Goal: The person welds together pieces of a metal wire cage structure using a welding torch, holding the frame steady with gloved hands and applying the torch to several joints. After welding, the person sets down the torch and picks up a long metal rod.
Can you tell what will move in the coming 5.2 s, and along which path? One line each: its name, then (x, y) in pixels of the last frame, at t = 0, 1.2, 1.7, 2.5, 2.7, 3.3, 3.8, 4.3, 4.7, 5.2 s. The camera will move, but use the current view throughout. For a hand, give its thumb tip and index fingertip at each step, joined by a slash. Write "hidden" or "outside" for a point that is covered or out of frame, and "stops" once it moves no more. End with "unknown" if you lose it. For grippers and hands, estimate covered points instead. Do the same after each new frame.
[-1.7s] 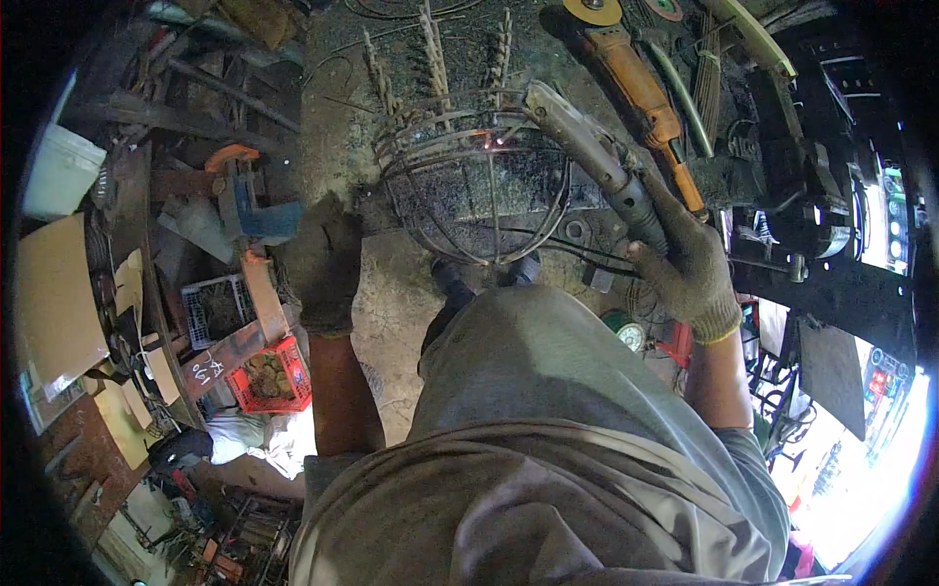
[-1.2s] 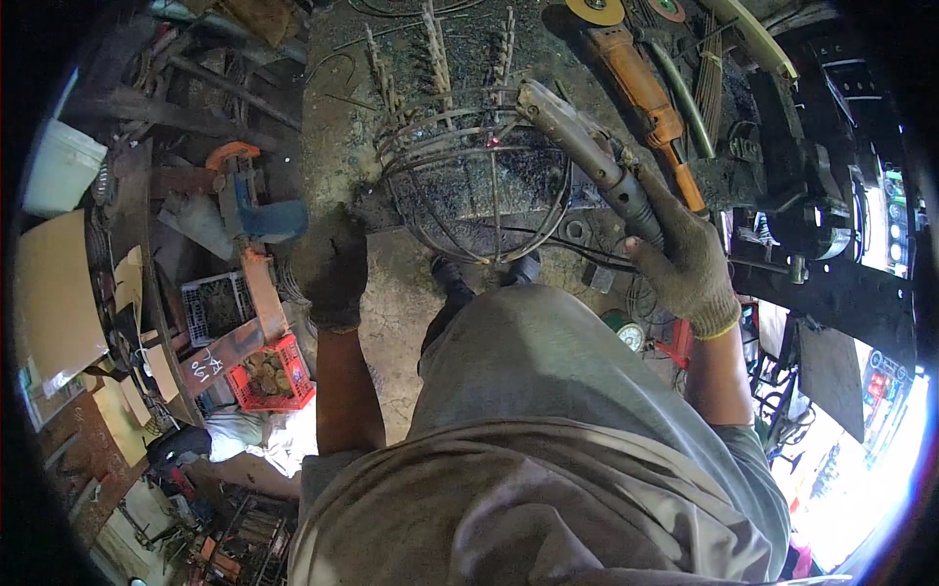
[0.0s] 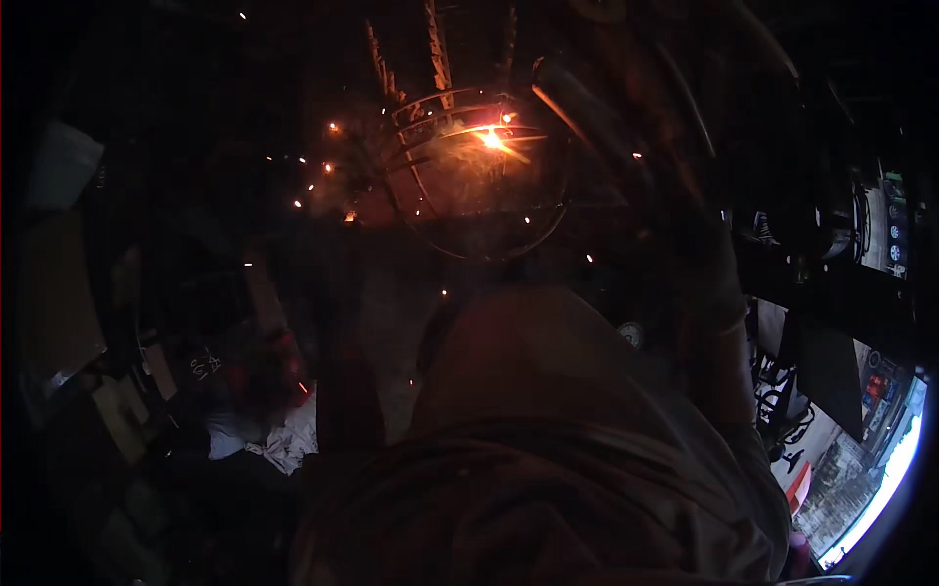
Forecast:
welding torch (electrode holder): (599, 144) hidden (608, 135) (597, 155) (610, 150) (611, 128) (710, 139) (881, 298) (847, 269) (820, 268)
left hand: (330, 233)/(321, 228) (343, 219)/(333, 204) (341, 223)/(332, 206) (343, 219)/(327, 204) (348, 222)/(327, 209) (331, 237)/(309, 221) (249, 278)/(229, 270) (243, 246)/(225, 240) (245, 241)/(232, 236) (313, 217)/(302, 204)
right hand: (648, 236)/(647, 166) (643, 236)/(644, 191) (653, 230)/(649, 170) (640, 240)/(646, 166) (644, 236)/(646, 167) (634, 233)/(638, 186) (683, 223)/(717, 178) (844, 286)/(848, 283) (827, 253)/(826, 265) (791, 253)/(797, 269)

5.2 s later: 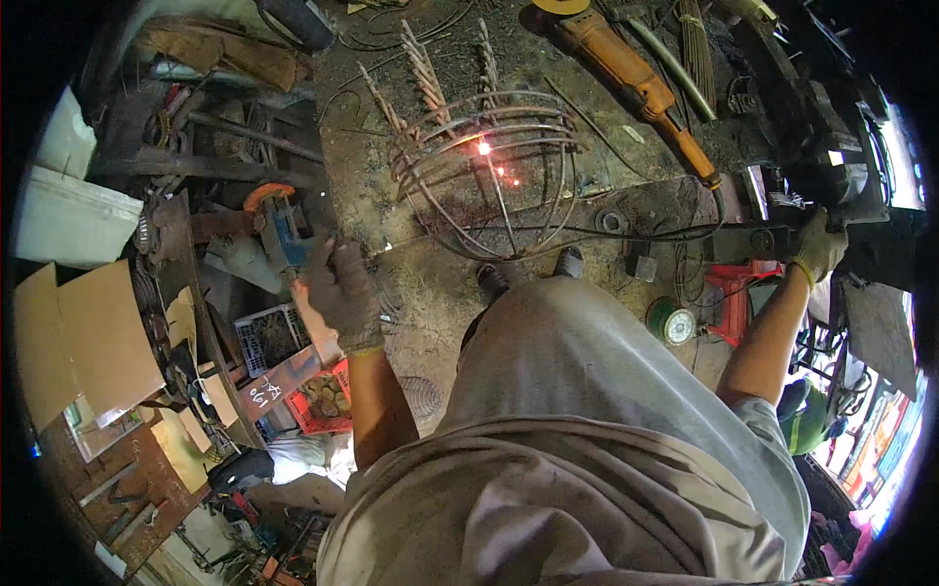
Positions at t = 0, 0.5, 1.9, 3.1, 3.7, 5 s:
welding torch (electrode holder): (851, 215) (816, 211) (816, 211) (816, 211) (816, 211) (841, 230)
left hand: (341, 250)/(329, 240) (397, 208)/(380, 183) (415, 203)/(410, 193) (403, 204)/(391, 186) (395, 207)/(388, 191) (473, 297)/(461, 285)
right hand: (821, 206)/(831, 222) (646, 163)/(654, 139) (592, 148)/(593, 137) (581, 157)/(582, 145) (585, 160)/(588, 146) (779, 194)/(788, 201)

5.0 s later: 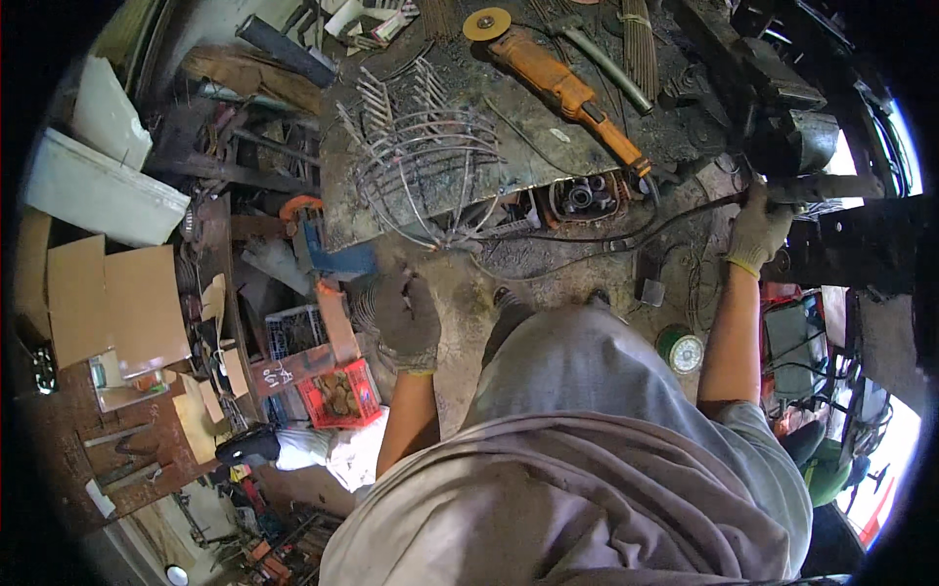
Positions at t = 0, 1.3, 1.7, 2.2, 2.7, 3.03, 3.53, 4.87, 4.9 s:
welding torch (electrode holder): (814, 188) outside (601, 0) (594, 4) (587, 2) (582, 7) (565, 15) (516, 66) (516, 66)
thin curved metal rod: (525, 136) (490, 213) (541, 209) (554, 216) (406, 269) (405, 220) (438, 187) stops
left hand: (415, 281)/(406, 271) (549, 228)/(544, 235) (560, 249)/(550, 245) (542, 243)/(526, 236) (399, 293)/(382, 280) (391, 268)/(371, 250) (450, 227)/(430, 187) (453, 235)/(437, 205) (454, 238)/(436, 209)
right hand: (755, 176)/(772, 186) (637, 120)/(623, 103) (620, 127)/(605, 110) (609, 141)/(600, 120) (602, 138)/(595, 118) (601, 144)/(592, 119) (576, 133)/(566, 120) (517, 164)/(514, 145) (517, 166)/(513, 147)

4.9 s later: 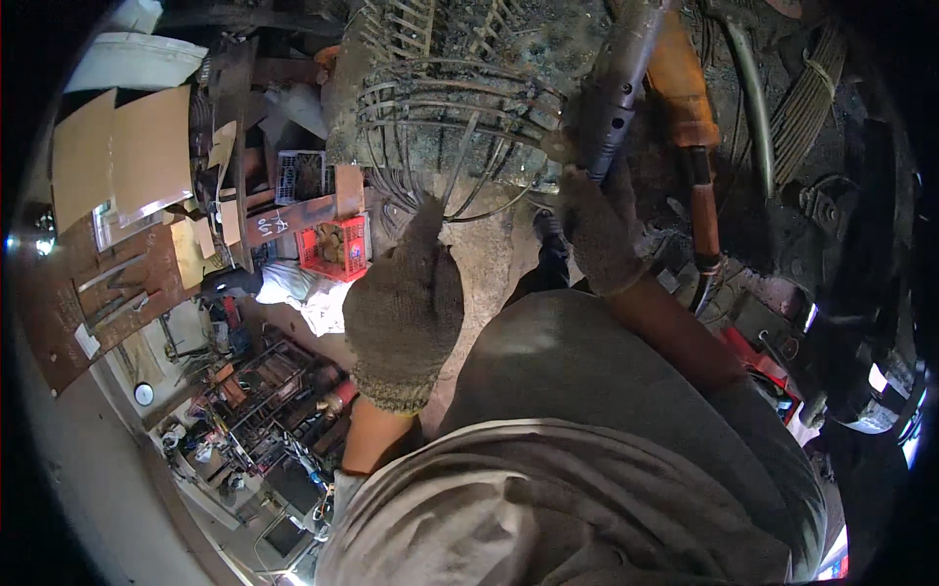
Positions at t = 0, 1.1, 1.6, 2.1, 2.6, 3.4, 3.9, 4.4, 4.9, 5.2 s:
welding torch (electrode holder): (621, 81) (624, 89) (623, 88) (633, 97) (629, 94) (635, 78) (625, 79) (614, 123) (604, 152) (588, 160)
left hand: (437, 256)/(430, 209) (440, 258)/(437, 213) (444, 262)/(434, 217) (455, 263)/(443, 217) (450, 260)/(439, 219) (446, 263)/(434, 224) (455, 262)/(441, 219) (456, 252)/(441, 204) (455, 242)/(442, 203) (455, 241)/(440, 202)
right hand: (565, 170)/(574, 134) (564, 174)/(571, 139) (563, 177)/(575, 140) (569, 188)/(573, 157) (565, 188)/(573, 154) (591, 174)/(589, 143) (593, 176)/(593, 152) (620, 224)/(612, 191) (625, 255)/(632, 191) (620, 263)/(628, 201)

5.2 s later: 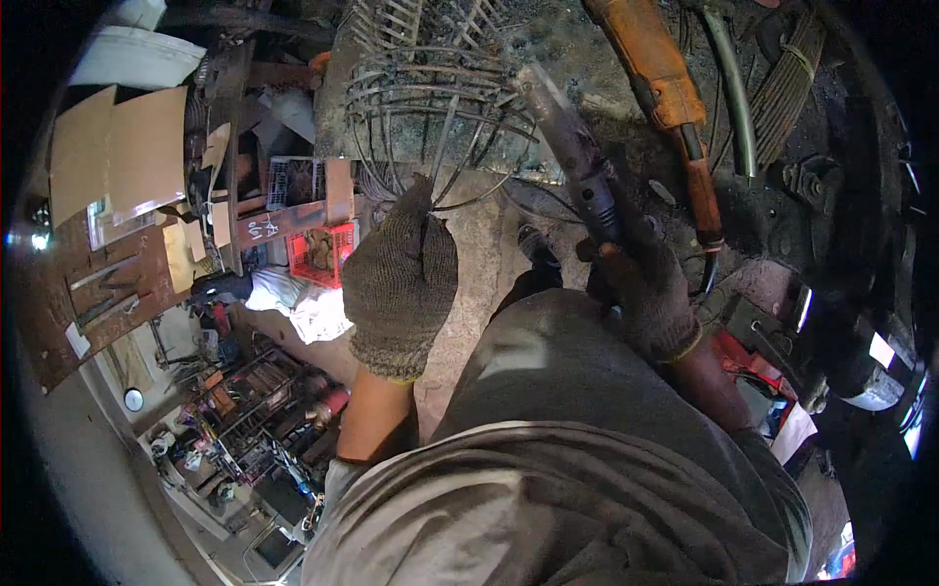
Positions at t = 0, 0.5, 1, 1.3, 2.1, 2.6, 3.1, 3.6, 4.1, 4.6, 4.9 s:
thin curved metal rod: (442, 144) (443, 144) (445, 144) hidden hidden (447, 142) (452, 136) (457, 130) (462, 124) (455, 134) (446, 134)
left hand: (435, 224)/(421, 186) (436, 221)/(422, 183) (437, 221)/(425, 183) (437, 221)/(424, 181) (432, 226)/(426, 185) (437, 220)/(429, 184) (405, 250)/(397, 227) (455, 224)/(437, 193) (440, 223)/(431, 191) (443, 218)/(435, 181) (441, 224)/(433, 190)
right hand: (603, 247)/(611, 188) (599, 248)/(603, 187) (593, 249)/(600, 191) (588, 251)/(593, 198) (595, 255)/(590, 218) (597, 254)/(605, 186) (587, 261)/(576, 249) (589, 261)/(582, 228) (603, 254)/(607, 199) (598, 261)/(603, 193) (591, 258)/(591, 209)

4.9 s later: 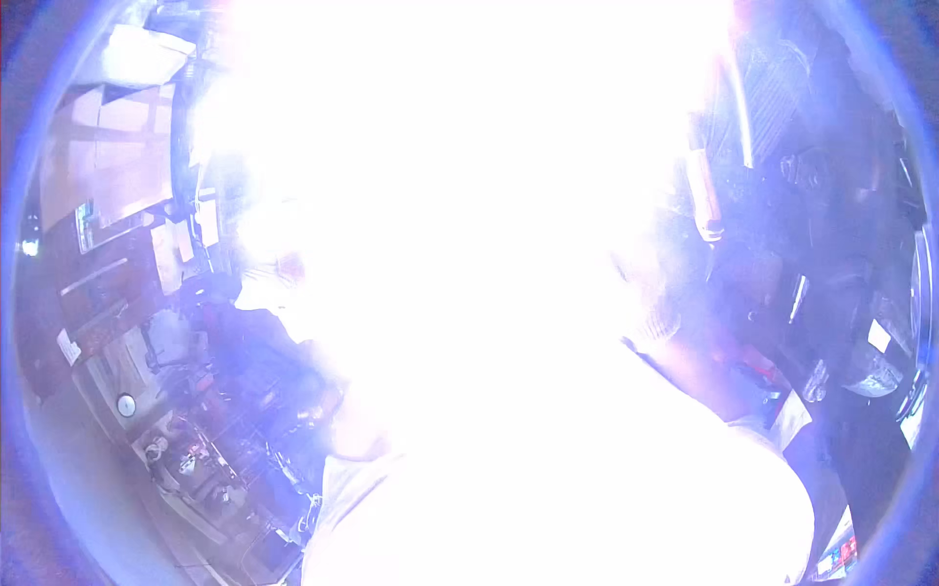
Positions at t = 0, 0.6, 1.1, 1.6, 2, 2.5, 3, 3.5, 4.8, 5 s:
welding torch (electrode holder): (557, 139) (550, 134) (544, 130) (575, 135) (608, 126) (503, 145) (276, 283) (262, 265) (293, 177) (299, 168)
thin curved metal rod: (439, 122) (422, 122) (409, 123) (432, 130) (397, 152) (485, 210) (343, 173) (319, 171) (391, 121) (387, 117)
thin curved metal rod: hidden hidden hidden hidden hidden hidden hidden hidden (603, 147) (572, 178)
left hand: (434, 214)/(425, 179) (447, 218)/(438, 191) (395, 216)/(385, 192) (419, 209)/(415, 176) (365, 253)/(360, 212) (470, 287)/(461, 246) (329, 299)/(348, 249) (297, 301)/(306, 244) (340, 230)/(359, 186) (345, 221)/(353, 178)
right hand: (587, 248)/(586, 199) (575, 246)/(569, 242) (567, 237)/(565, 216) (600, 247)/(607, 182) (612, 241)/(636, 167) (555, 281)/(575, 180) (389, 342)/(382, 289) (729, 84)/(751, 86) (589, 230)/(591, 205) (598, 251)/(607, 217)

